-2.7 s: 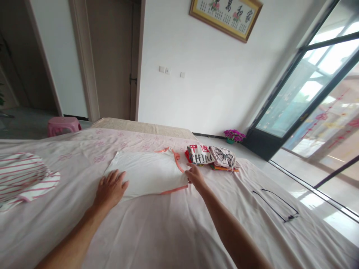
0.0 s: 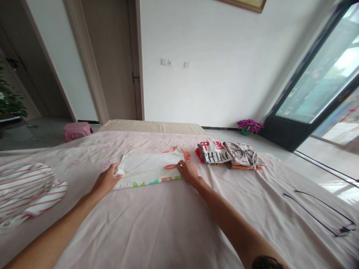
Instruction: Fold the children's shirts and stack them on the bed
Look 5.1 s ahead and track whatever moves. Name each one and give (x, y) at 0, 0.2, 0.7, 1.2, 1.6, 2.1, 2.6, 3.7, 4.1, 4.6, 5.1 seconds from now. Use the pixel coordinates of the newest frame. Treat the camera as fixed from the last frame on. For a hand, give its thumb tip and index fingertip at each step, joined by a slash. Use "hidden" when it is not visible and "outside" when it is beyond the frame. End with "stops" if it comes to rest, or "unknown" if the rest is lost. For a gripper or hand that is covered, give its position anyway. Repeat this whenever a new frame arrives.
white children's tank top with orange trim and colorful print: (151, 169) (151, 170) (152, 167) (151, 186) (153, 184) (153, 184) (148, 182) (151, 184) (149, 191) (150, 195) (158, 192)
left hand: (119, 174)/(119, 166) (118, 177)/(120, 170) (117, 184)/(123, 184) (127, 206)/(135, 196) (156, 192)/(153, 178) (121, 185)/(119, 174) (173, 177)/(170, 167) (125, 165)/(127, 163) (113, 180)/(115, 177) (101, 192)/(113, 189) (155, 191)/(157, 179)
right hand: (177, 165)/(179, 166) (182, 165)/(182, 163) (186, 175)/(184, 175) (190, 194)/(182, 187) (169, 193)/(166, 179) (171, 189)/(168, 178) (182, 154)/(183, 152) (182, 165)/(180, 162) (191, 176)/(186, 175) (198, 179)/(189, 177) (175, 189)/(174, 175)

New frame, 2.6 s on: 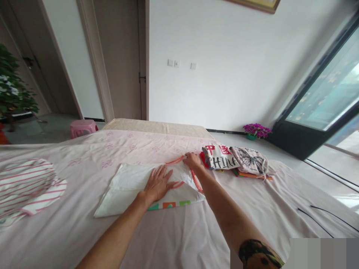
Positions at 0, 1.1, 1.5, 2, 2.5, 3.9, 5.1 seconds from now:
white children's tank top with orange trim and colorful print: (149, 186) (152, 188) (149, 197) (151, 202) (159, 199) (150, 196) (158, 197)
left hand: (175, 182)/(173, 171) (126, 166)/(128, 164) (112, 181)/(116, 179) (99, 194)/(113, 191) (156, 196)/(158, 183) (112, 187)/(119, 183) (139, 192)/(139, 178)
right hand: (186, 157)/(186, 155) (186, 170)/(183, 166) (194, 182)/(189, 181) (202, 187)/(193, 183) (177, 195)/(177, 180) (188, 178)/(185, 179) (184, 189)/(186, 176)

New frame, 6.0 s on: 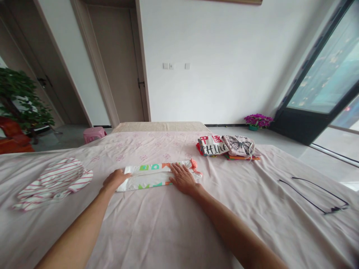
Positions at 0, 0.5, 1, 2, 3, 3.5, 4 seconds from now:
white children's tank top with orange trim and colorful print: (158, 176) (166, 174) (175, 173) (172, 174) (159, 175) (169, 174) (169, 175)
left hand: (131, 174)/(125, 175) (152, 162)/(150, 163) (169, 160)/(170, 164) (159, 169)/(156, 171) (154, 158)/(154, 155) (173, 164)/(174, 161) (169, 176)/(169, 165)
right hand: (170, 178)/(170, 166) (189, 164)/(185, 159) (191, 163)/(186, 159) (207, 159)/(203, 156) (204, 160)/(201, 158) (204, 160)/(200, 158) (171, 178)/(172, 167)

